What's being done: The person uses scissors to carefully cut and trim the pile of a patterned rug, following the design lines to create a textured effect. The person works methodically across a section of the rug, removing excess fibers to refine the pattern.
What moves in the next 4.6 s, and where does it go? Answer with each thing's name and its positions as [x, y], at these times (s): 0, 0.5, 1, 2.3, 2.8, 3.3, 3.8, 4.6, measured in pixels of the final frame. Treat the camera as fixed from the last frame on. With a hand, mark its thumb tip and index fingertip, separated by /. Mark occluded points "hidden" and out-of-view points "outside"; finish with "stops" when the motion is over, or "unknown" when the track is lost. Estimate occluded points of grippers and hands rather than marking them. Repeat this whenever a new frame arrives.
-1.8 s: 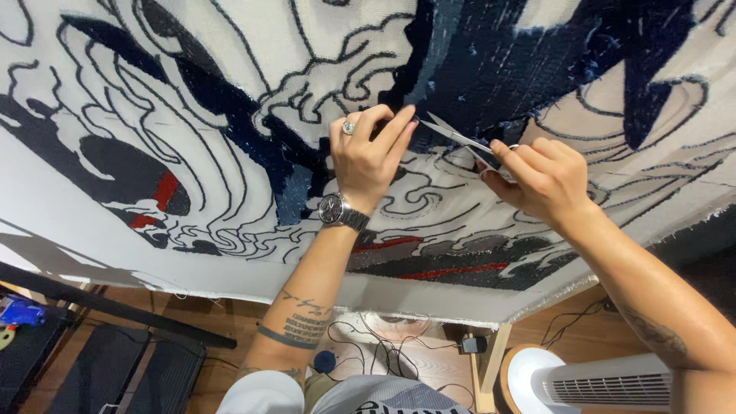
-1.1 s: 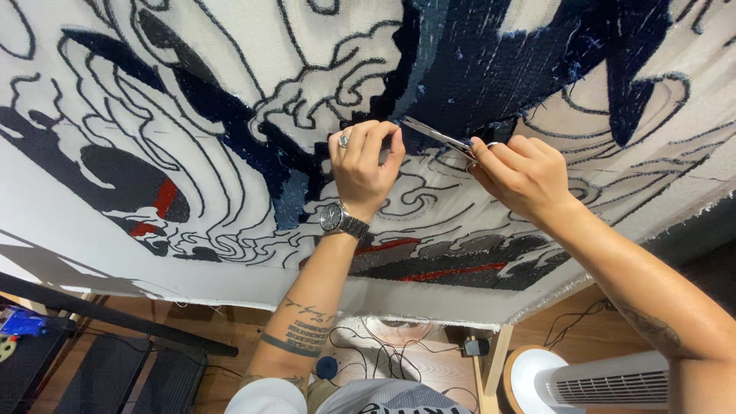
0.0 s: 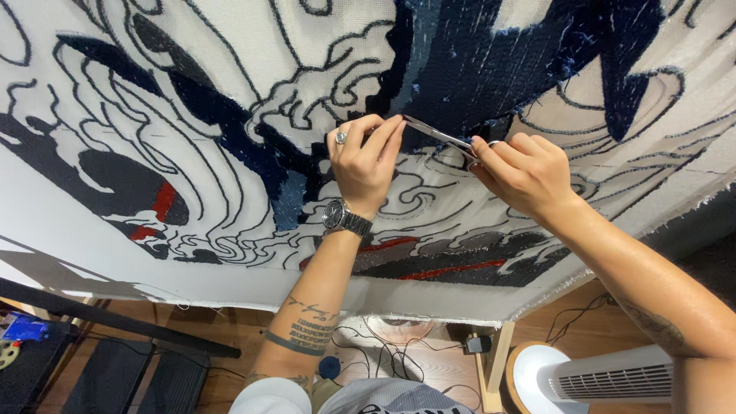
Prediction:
left hand: [400, 125]/[398, 118] [403, 127]/[399, 125] [399, 128]/[394, 126] [391, 127]/[391, 121] [397, 123]/[392, 117] [391, 128]/[388, 125] [374, 148]/[374, 144] [388, 128]/[386, 122]

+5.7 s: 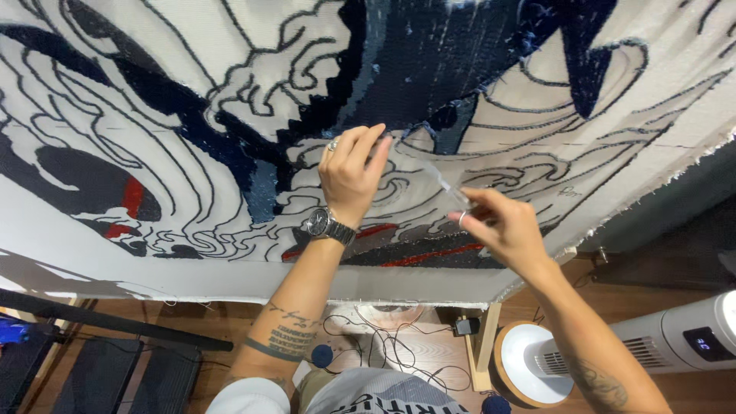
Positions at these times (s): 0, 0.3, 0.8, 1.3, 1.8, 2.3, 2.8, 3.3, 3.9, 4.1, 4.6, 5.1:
silver metal scissors: [446, 186] [443, 192] [428, 159] [423, 153] [438, 164] [441, 156] [431, 151] [452, 163] [477, 177] [462, 165] [448, 149] [446, 146]
left hand: [387, 138]/[382, 129] [382, 139]/[379, 135] [383, 141]/[378, 138] [385, 140]/[380, 139] [371, 142]/[368, 141] [395, 142]/[386, 138] [390, 139]/[385, 136] [409, 171]/[393, 177] [417, 138]/[406, 126] [410, 134]/[405, 129] [406, 137]/[402, 135] [408, 138]/[406, 136]
right hand: [455, 219]/[459, 195] [450, 216]/[458, 203] [447, 177]/[451, 162] [449, 168]/[450, 156] [451, 180]/[462, 163] [460, 174]/[469, 156] [454, 163]/[457, 153] [470, 177]/[475, 170] [486, 201]/[499, 182] [483, 183]/[491, 165] [479, 166]/[479, 152] [480, 162]/[477, 149]

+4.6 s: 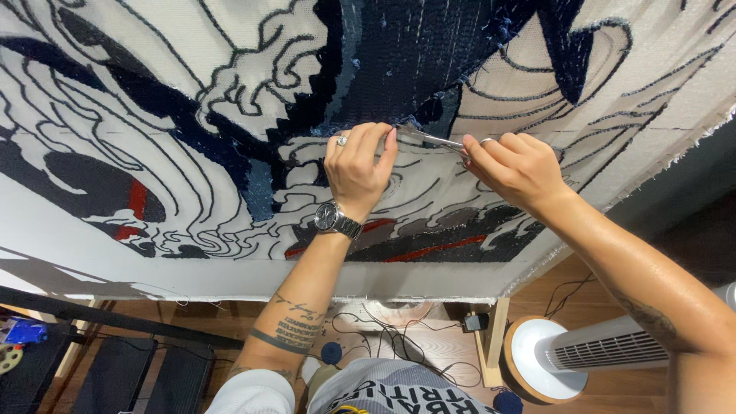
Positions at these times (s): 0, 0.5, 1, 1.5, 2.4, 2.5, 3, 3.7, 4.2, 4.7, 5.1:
silver metal scissors: [438, 141] [437, 139] [455, 151] [460, 134] [463, 139] [467, 138] [458, 137] [475, 137] [494, 128] [482, 118] [481, 117]
left hand: [393, 131]/[389, 128] [395, 132]/[393, 129] [403, 156]/[389, 164] [409, 130]/[410, 122] [420, 159]/[413, 166] [425, 173]/[405, 170] [408, 127]/[408, 123] [420, 144]/[408, 156] [440, 101]/[439, 95] [438, 109]/[438, 106] [437, 108]/[438, 104]
right hand: [470, 157]/[469, 144] [471, 154]/[468, 141] [480, 168]/[484, 147] [488, 151]/[492, 135] [485, 154]/[493, 134] [487, 154]/[498, 135] [483, 152]/[490, 135] [493, 156]/[503, 135] [511, 150]/[523, 130] [508, 137]/[513, 122] [508, 137]/[511, 122]

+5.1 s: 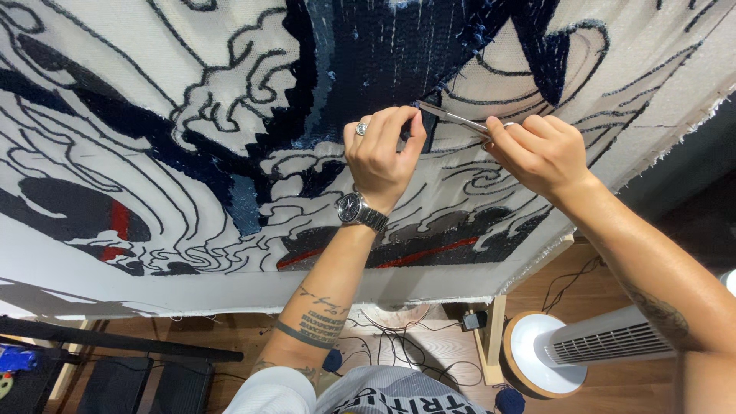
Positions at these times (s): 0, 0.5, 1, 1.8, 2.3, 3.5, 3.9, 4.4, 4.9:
silver metal scissors: [462, 121] [470, 127] [465, 123] [457, 124] [491, 114] [480, 111] stops
left hand: [416, 115]/[416, 111] [422, 152]/[408, 158] [408, 110]/[407, 105] [409, 113]/[406, 109] [432, 105]/[424, 92] [431, 94]/[436, 89] [432, 98]/[434, 96] [434, 99]/[435, 97] [435, 103]/[439, 102]
right hand: [490, 140]/[493, 124] [494, 143]/[504, 124] [493, 142]/[500, 125] [493, 134]/[489, 124] [512, 138]/[523, 117] [507, 125]/[504, 115] [500, 133]/[507, 114] stops

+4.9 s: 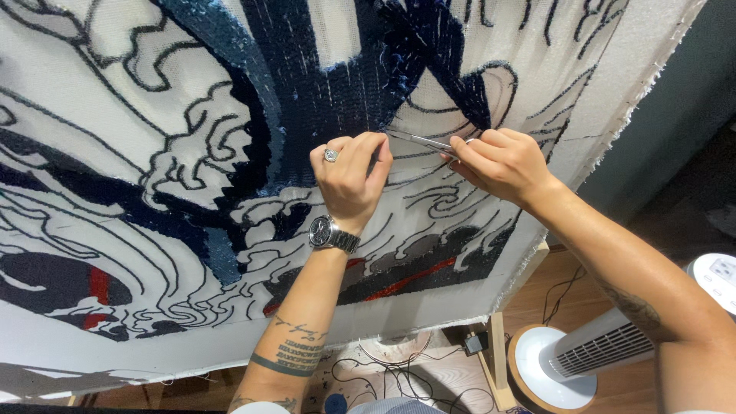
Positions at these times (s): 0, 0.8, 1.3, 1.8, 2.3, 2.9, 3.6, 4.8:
silver metal scissors: [428, 143] [429, 146] [437, 151] [437, 142] [427, 140] [445, 141] [434, 137] [451, 131]
left hand: [384, 141]/[387, 140] [381, 146]/[384, 140] [391, 183]/[391, 182] [379, 132]/[382, 124] [379, 134]/[381, 129] [404, 176]/[387, 184] [387, 127]/[386, 123] [388, 120]/[382, 112]
right hand: [452, 157]/[452, 142] [452, 158]/[452, 144] [459, 162]/[465, 146] [460, 159]/[467, 143] [452, 154]/[453, 143] [462, 159]/[470, 140] [455, 154]/[458, 141] [469, 150]/[479, 133]

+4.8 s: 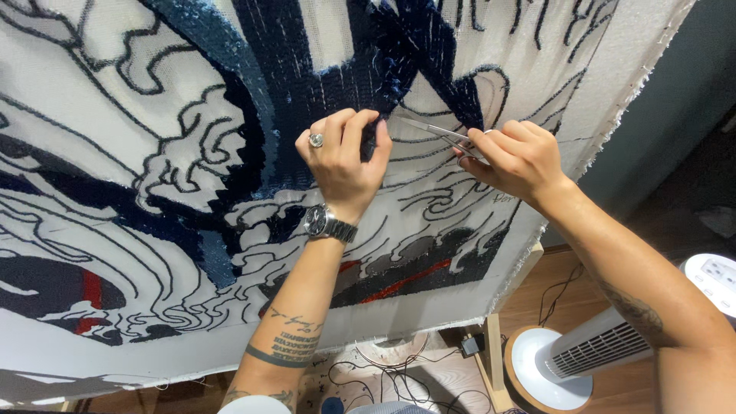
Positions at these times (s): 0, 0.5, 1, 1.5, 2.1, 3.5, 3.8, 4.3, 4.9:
silver metal scissors: [444, 133] [435, 134] [429, 132] [430, 142] [431, 143] [394, 156] [352, 145] [331, 142] [328, 143]
left hand: [382, 123]/[375, 115] [383, 119]/[380, 116] [388, 118]/[383, 117] [375, 133]/[366, 128] [370, 130]/[369, 125] [291, 138]/[267, 129] [277, 132]/[270, 132] stops
right hand: [462, 153]/[472, 136] [455, 151]/[464, 136] [454, 147]/[453, 138] [449, 159]/[457, 141] [450, 158]/[458, 142] [414, 174]/[421, 150] [380, 164]/[383, 144] [365, 157]/[363, 142] [366, 151]/[358, 142]

